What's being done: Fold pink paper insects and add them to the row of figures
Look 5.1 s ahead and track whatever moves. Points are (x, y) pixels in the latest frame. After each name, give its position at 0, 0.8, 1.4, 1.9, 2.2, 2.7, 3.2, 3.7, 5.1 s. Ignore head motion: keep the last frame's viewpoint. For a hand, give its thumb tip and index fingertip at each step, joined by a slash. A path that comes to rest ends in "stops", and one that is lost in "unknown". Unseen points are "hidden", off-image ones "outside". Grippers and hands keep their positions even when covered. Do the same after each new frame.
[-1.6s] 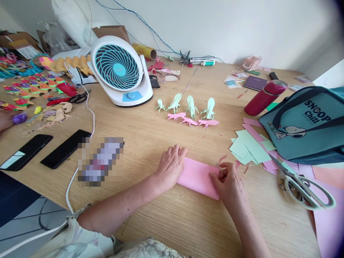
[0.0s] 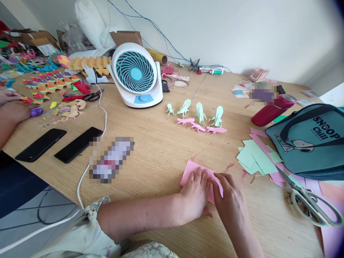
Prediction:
left hand: (213, 214)/(210, 178) (212, 213)/(214, 180) (214, 218)/(216, 181) (214, 212)/(214, 181) (212, 214)/(214, 180) (203, 227)/(204, 181) (198, 223)/(201, 181) (191, 210)/(200, 182) (193, 211)/(203, 186)
right hand: (213, 181)/(211, 175) (202, 192)/(210, 172) (201, 192)/(209, 172) (203, 194)/(207, 174) (201, 195)/(207, 174) (195, 199)/(203, 177) (196, 200)/(204, 179) (182, 203)/(195, 179) (189, 213)/(203, 189)

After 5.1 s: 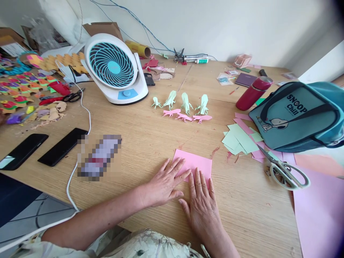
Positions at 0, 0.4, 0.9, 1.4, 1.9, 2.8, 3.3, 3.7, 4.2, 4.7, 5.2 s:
folded pink paper sheet: (192, 167) (192, 168) (191, 168) (190, 166) (191, 168) (192, 169) (192, 168) (192, 167) (199, 163) (198, 159) (197, 155)
left hand: (183, 194)/(190, 171) (185, 204)/(192, 174) (186, 205)/(192, 173) (188, 211)/(195, 177) (176, 207)/(180, 172) (181, 180)/(186, 155) (185, 175)/(184, 152) (185, 168)/(184, 155) (191, 156)/(190, 153) (190, 152)/(187, 152) (192, 156)/(190, 157)
right hand: (179, 197)/(190, 173) (193, 201)/(205, 178) (194, 200)/(207, 178) (186, 200)/(195, 177) (196, 200)/(207, 178) (217, 201)/(221, 186) (212, 165)/(211, 157) (210, 160)/(209, 153) (212, 159)/(212, 155) (217, 161)/(218, 156) (218, 162)/(218, 151)

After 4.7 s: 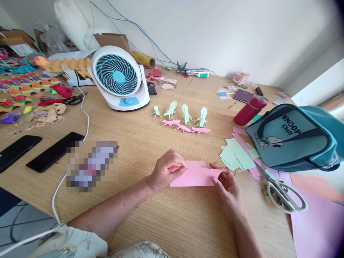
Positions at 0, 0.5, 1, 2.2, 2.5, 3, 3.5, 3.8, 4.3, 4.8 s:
folded pink paper sheet: (196, 175) (195, 170) (199, 175) (199, 187) (197, 188) (193, 187) (189, 179) (190, 179) (194, 185) (194, 182)
left hand: (187, 168)/(185, 168) (189, 173)/(187, 173) (189, 168)/(187, 160) (195, 180)/(181, 181) (196, 179)/(180, 181) (194, 172)/(182, 178) (188, 163)/(183, 170) (188, 163)/(186, 169) (196, 179)/(196, 174) (197, 185)/(199, 173)
right hand: (214, 178)/(216, 172) (215, 179)/(216, 167) (214, 179)/(214, 174) (221, 175)/(216, 185) (219, 176)/(213, 187) (202, 187)/(199, 183) (200, 189)/(203, 194) (201, 187)/(201, 191) (206, 183)/(211, 192) (208, 185)/(211, 193)

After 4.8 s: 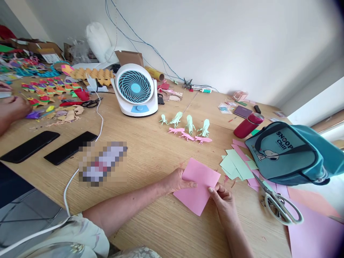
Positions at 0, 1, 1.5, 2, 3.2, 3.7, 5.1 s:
folded pink paper sheet: (197, 186) (202, 174) (216, 169) (203, 176) (191, 162) stops
left hand: (200, 187)/(201, 178) (199, 181)/(199, 178) (198, 181)/(189, 184) (197, 177)/(196, 177) (189, 163)/(190, 164) (190, 163)/(190, 164) (187, 161)/(189, 163)
right hand: (209, 188)/(212, 197) (204, 189)/(199, 186) (215, 184)/(212, 185) (205, 188)/(205, 197) (226, 176)/(224, 176) (242, 171)/(240, 171) (267, 198)/(271, 196)

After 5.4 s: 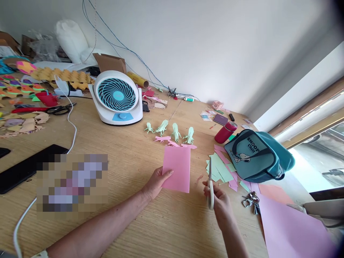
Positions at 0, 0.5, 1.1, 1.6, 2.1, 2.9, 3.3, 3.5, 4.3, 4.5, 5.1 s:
folded pink paper sheet: (176, 168) (182, 175) (182, 182) (181, 187) (182, 194) (181, 192) (182, 190) (181, 189) (180, 187) (179, 188) (179, 193)
white-handled scissors: (211, 185) (202, 184) (203, 187) (205, 187) (213, 185) (209, 186) (209, 185) (206, 186) (203, 189) (201, 189) (209, 187)
left hand: (175, 171)/(178, 171) (180, 178)/(181, 178) (183, 185)/(185, 183) (182, 191)/(185, 184) (183, 200)/(188, 185) (184, 195)/(188, 184) (183, 194)/(187, 183) (183, 192)/(185, 184) (185, 190)/(185, 182) (184, 189)/(185, 180) (185, 195)/(188, 183)
right hand: (205, 187)/(204, 185) (191, 188)/(195, 188) (191, 191)/(195, 190) (194, 190)/(197, 188) (202, 186)/(204, 185) (198, 188)/(201, 185) (197, 188)/(200, 184) (195, 190)/(198, 186) (192, 192)/(195, 189) (191, 192)/(194, 189) (198, 186)/(201, 184)

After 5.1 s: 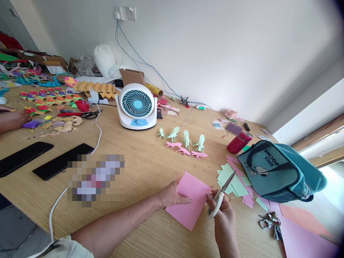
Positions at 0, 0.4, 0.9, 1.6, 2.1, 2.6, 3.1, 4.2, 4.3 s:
folded pink paper sheet: (189, 200) (189, 202) (185, 187) (192, 185) (187, 174) (175, 160) (175, 160) (179, 164) (179, 164)
white-handled scissors: (220, 196) (231, 197) (208, 197) (217, 199) (215, 202) (198, 205) (195, 209) (198, 208) (198, 208)
left hand: (194, 203)/(197, 191) (194, 205)/(195, 193) (190, 187)/(190, 183) (193, 193)/(194, 186) (187, 181)/(189, 179) (176, 166)/(176, 163) (176, 166)/(176, 163) (180, 171)/(181, 168) (180, 171)/(181, 168)
right hand: (208, 195)/(211, 193) (215, 194)/(218, 195) (196, 201)/(200, 199) (204, 200)/(209, 198) (202, 201)/(206, 199) (195, 208)/(186, 208) (197, 212)/(184, 216) (201, 210)/(190, 218) (200, 210)/(190, 217)

